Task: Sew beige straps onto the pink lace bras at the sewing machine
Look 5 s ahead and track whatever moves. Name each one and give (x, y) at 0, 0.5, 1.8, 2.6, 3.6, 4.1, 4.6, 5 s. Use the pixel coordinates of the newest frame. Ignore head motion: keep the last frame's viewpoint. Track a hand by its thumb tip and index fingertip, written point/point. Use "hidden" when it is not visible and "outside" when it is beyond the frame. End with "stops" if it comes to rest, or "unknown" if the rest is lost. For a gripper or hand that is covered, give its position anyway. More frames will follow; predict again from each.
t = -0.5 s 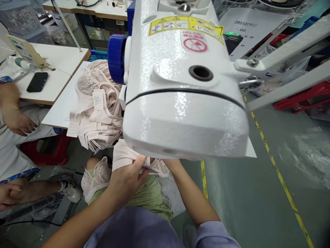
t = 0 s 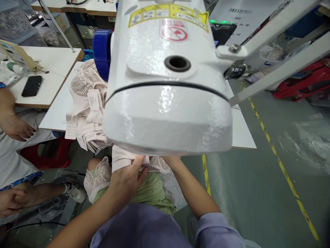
pink lace bra: (139, 161) (139, 161) (132, 169) (137, 167) (133, 170) (132, 168) (129, 170) (130, 170)
red and yellow scissors: hidden hidden (183, 144) (183, 144) (165, 197) (136, 192) (143, 198) (137, 193)
left hand: (144, 167)/(143, 156) (143, 169)/(144, 151) (132, 190)/(131, 202) (122, 180)/(125, 189) (118, 173)/(121, 181) (119, 177)/(121, 184) (116, 177)/(117, 185) (117, 180)/(118, 187)

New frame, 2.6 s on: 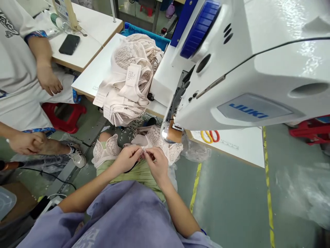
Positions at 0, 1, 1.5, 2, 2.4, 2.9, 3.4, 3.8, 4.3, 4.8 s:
pink lace bra: (157, 143) (156, 145) (155, 142) (153, 143) (153, 144) (151, 143) (151, 148) (152, 145) (153, 154) (160, 142)
red and yellow scissors: (209, 136) (179, 174) (153, 163) (158, 169) (152, 164) (169, 169) (213, 131) stops
left hand: (143, 150)/(142, 158) (141, 143)/(141, 151) (142, 146)/(142, 153) (140, 144)/(137, 152) (140, 148)/(138, 155) (136, 142)/(136, 148) (144, 152)/(143, 159) (151, 161)/(152, 164) (157, 179)/(164, 161) (170, 178)/(170, 141)
right hand: (145, 152)/(143, 151) (178, 177)/(180, 166) (154, 167)/(154, 157) (160, 179)/(160, 164) (153, 171)/(152, 160) (170, 172)/(168, 165) (187, 142)/(189, 138) (160, 160)/(155, 157) unknown

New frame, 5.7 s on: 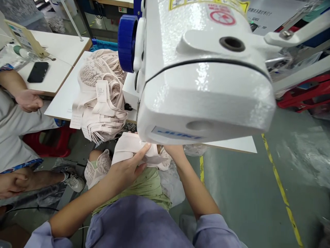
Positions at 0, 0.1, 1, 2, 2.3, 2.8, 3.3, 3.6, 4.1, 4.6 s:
pink lace bra: (140, 150) (141, 150) (140, 152) (145, 151) (145, 150) (158, 170) (152, 166) (147, 168) (143, 167) (159, 160)
left hand: (143, 164)/(146, 145) (143, 163)/(146, 145) (142, 164)/(146, 145) (150, 164)/(153, 145) (148, 164)/(143, 140) (154, 208)/(158, 183) (146, 190)/(150, 187) (139, 192)/(137, 198) (142, 189)/(135, 168) (125, 160)/(129, 153)

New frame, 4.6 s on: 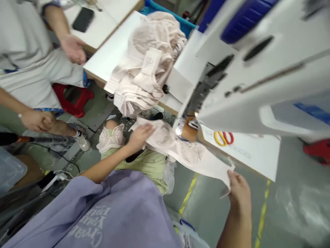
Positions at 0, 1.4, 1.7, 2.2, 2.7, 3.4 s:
pink lace bra: (178, 148) (167, 140) stops
pink lace bra: (111, 138) (183, 181) (172, 172) (177, 171) (183, 163) (169, 165)
beige strap: (286, 128) (286, 128) (286, 128) (286, 128) (281, 120) outside
left hand: (146, 136)/(151, 132) (178, 152)/(168, 155) (175, 157)/(162, 160) (174, 159)/(167, 160) (178, 155)/(172, 157) (165, 149)/(163, 141)

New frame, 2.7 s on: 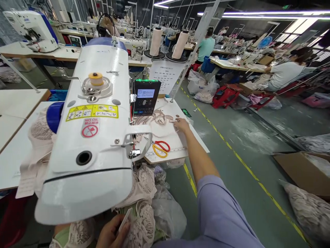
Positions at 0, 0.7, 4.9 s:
pink lace bra: (139, 226) (131, 241) (115, 234)
left hand: (130, 221)/(132, 222) (116, 226)/(116, 210) (117, 196)/(121, 208)
right hand: (174, 122)/(175, 120) (177, 113)/(175, 114) unknown

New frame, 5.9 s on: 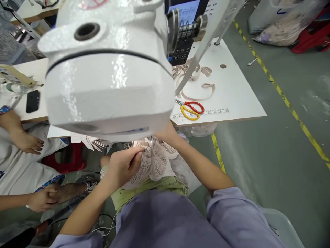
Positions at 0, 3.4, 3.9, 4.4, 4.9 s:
pink lace bra: (147, 162) (151, 158) (150, 158) (172, 182) (154, 164)
beige strap: hidden hidden hidden (165, 139) (156, 155)
left hand: (139, 154)/(144, 150) (134, 143)/(133, 153) (134, 144)/(133, 152) (166, 176)/(165, 184) (120, 162)/(119, 157)
right hand: (144, 121)/(144, 120) (146, 118)/(147, 118) (147, 118)/(145, 118) (166, 136)/(168, 135) unknown

